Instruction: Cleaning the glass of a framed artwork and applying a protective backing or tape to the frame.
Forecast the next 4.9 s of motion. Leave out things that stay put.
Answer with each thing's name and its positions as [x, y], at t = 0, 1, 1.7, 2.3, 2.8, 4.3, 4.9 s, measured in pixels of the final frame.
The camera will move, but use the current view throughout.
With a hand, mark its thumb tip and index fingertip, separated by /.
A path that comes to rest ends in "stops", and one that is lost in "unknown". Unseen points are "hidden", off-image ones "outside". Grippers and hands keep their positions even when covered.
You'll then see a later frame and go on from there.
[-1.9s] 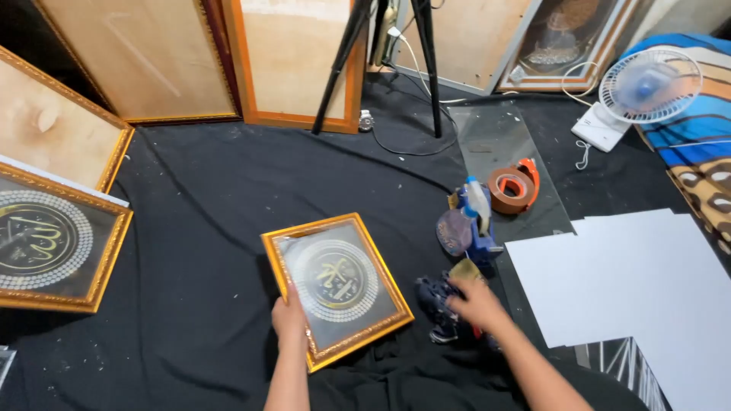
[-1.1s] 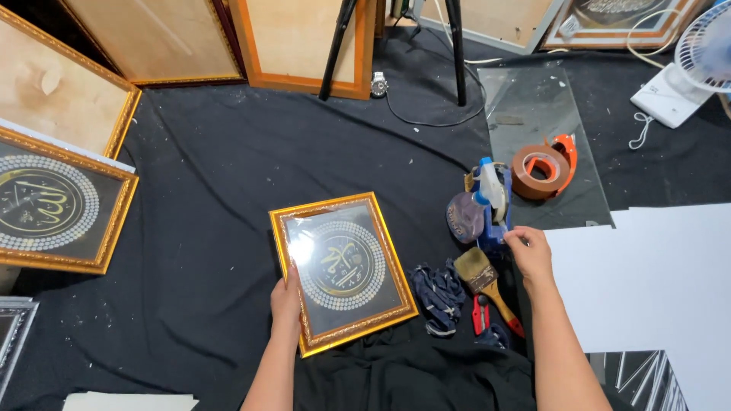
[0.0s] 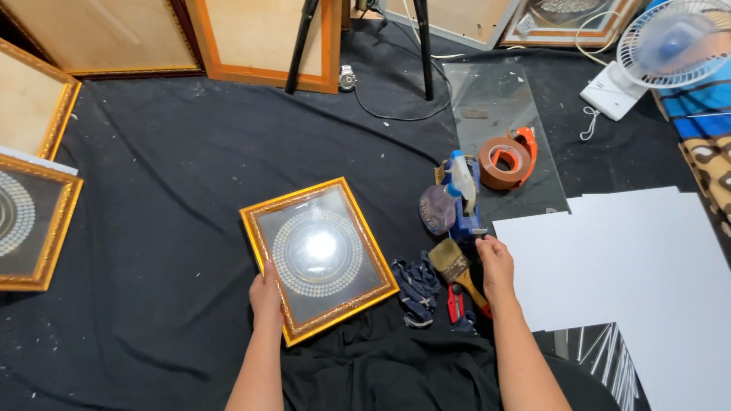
strip of clear tape: [481, 236] [403, 273] [360, 298] [353, 300] stops
left hand: [269, 266]/[272, 273] [341, 309]/[347, 292] [339, 313]/[341, 303] [347, 314]/[342, 305] [345, 310]/[341, 304] [343, 305]/[341, 310] [342, 305]/[340, 311]
right hand: [477, 240]/[478, 242] [407, 275]/[408, 276] [372, 301]/[369, 301] [357, 306]/[354, 306] [355, 305]/[351, 305] [357, 308]/[362, 310] [352, 309]/[359, 322]

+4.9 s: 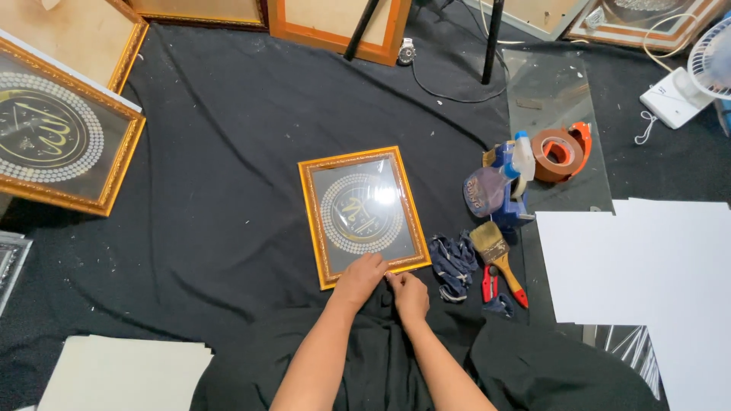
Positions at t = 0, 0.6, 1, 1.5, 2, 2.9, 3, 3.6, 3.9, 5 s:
left hand: [381, 270]/[379, 274] [382, 267]/[377, 265] [332, 263]/[313, 261] [321, 241]/[319, 251] [319, 235]/[321, 253] [325, 236]/[324, 250] [325, 236]/[323, 251] [320, 232]/[317, 246] [319, 230]/[315, 246] [398, 277]/[388, 267]
right hand: [389, 275]/[393, 288] [390, 278]/[399, 286] [433, 265]/[438, 252] [434, 255]/[441, 244] [401, 267]/[395, 270] [400, 264]/[399, 265] [400, 264]/[399, 264] [493, 252]/[489, 240] [420, 262]/[424, 246] [408, 266]/[411, 264]

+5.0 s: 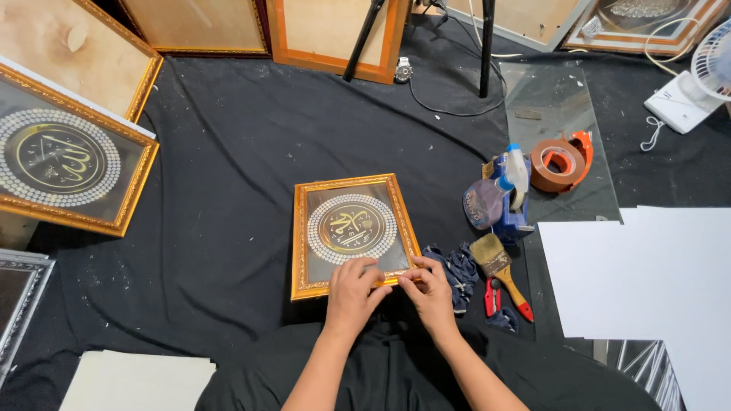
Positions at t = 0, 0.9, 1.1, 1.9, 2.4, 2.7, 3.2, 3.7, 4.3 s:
strip of clear tape: hidden hidden hidden hidden hidden [520, 221] [520, 216] [522, 229] [505, 233]
left hand: [390, 290]/[380, 281] [391, 284]/[388, 280] [391, 288]/[395, 278] [385, 285]/[396, 275] [385, 281]/[395, 280] [383, 283]/[396, 275] [382, 286]/[398, 272] [382, 281]/[395, 276] [391, 280]/[392, 275]
right hand: [400, 280]/[403, 278] [402, 277]/[406, 280] [406, 280]/[403, 281] [409, 275]/[414, 266] [494, 238]/[490, 238] [533, 216]/[517, 222] [525, 216]/[524, 218] [524, 233]/[522, 236] [507, 232]/[505, 234]

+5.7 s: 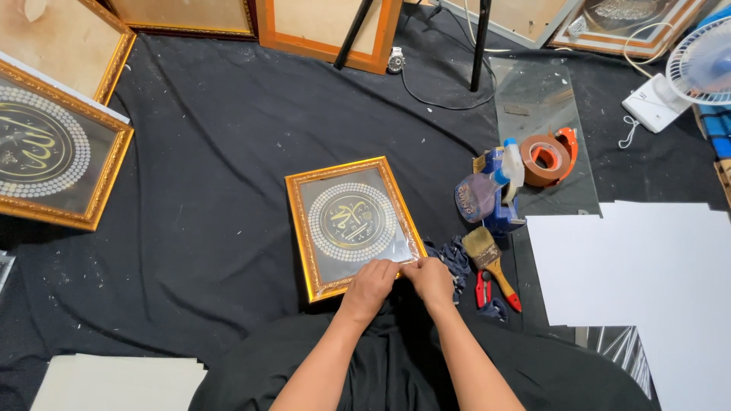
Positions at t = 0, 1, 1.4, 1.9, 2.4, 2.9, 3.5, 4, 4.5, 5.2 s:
left hand: [389, 272]/[392, 272] [389, 271]/[389, 274] [389, 273]/[386, 276] [393, 270]/[388, 275] [395, 272]/[390, 274] [393, 273]/[391, 277] [390, 272]/[392, 276] [392, 273]/[393, 275] [386, 267]/[391, 257] [314, 260]/[289, 253]
right hand: [404, 268]/[408, 274] [398, 273]/[403, 275] [399, 275]/[399, 278] [397, 276]/[399, 280] [398, 278]/[402, 282] [398, 277]/[401, 282] [402, 276]/[402, 284] [399, 278]/[412, 282] [414, 276]/[418, 273] [413, 264]/[414, 257]

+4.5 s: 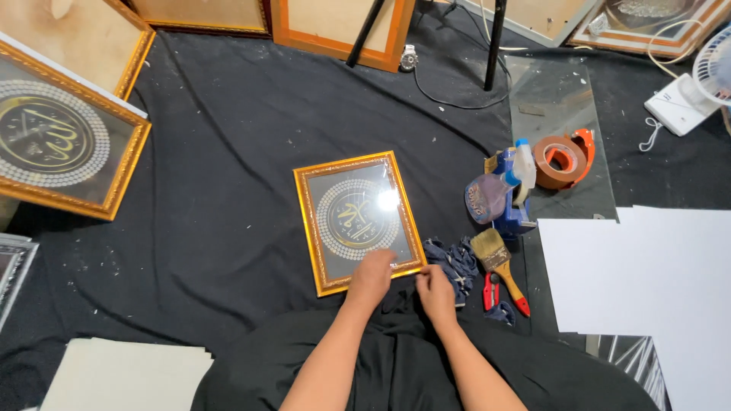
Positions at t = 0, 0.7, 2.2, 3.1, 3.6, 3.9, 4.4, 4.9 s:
small gold-framed calligraphy picture: [359, 220] [360, 223] [413, 258] [395, 228] [388, 227] [393, 224] stops
left hand: [390, 265]/[395, 256] [319, 256]/[295, 248] [343, 219]/[328, 202] [357, 266]/[347, 259] [346, 264]/[334, 257] [349, 261]/[335, 256] [355, 256]/[340, 253] [353, 256]/[339, 253]
right hand: [418, 276]/[423, 272] [417, 263]/[420, 256] [474, 219]/[464, 237] [439, 267]/[428, 260] [545, 229]/[537, 237] [544, 215]/[527, 220] [536, 219]/[532, 216] [529, 233]/[527, 233]

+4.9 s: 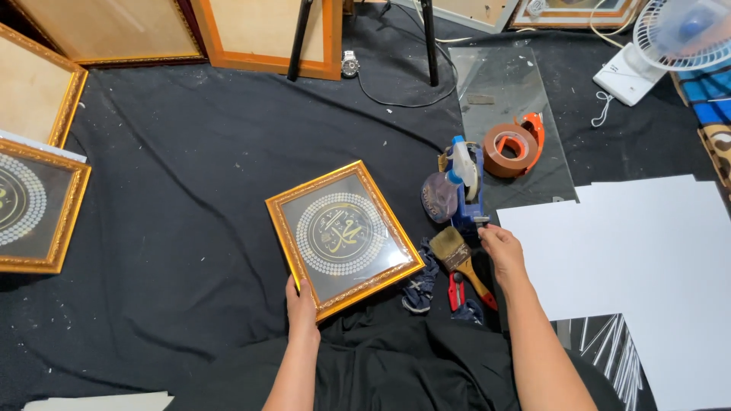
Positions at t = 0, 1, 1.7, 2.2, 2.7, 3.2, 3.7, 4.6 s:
small gold-framed calligraphy picture: [343, 235] [330, 243] [318, 269] [329, 271] stops
strip of clear tape: [481, 226] [416, 258] [353, 309] [366, 305] [376, 296] [370, 306] [374, 305] [384, 311]
left hand: [301, 280]/[290, 276] [283, 281]/[274, 274] [268, 310]/[263, 303] [287, 313]/[279, 318] [366, 338]/[351, 314] [386, 362]/[366, 318] [387, 360]/[374, 315] [385, 355]/[375, 313]
right hand: [481, 229]/[481, 228] [416, 267]/[421, 255] [353, 320]/[355, 306] [365, 313]/[369, 301] [376, 301]/[380, 293] [367, 315]/[373, 299] [375, 309]/[378, 298] [390, 305]/[393, 311]

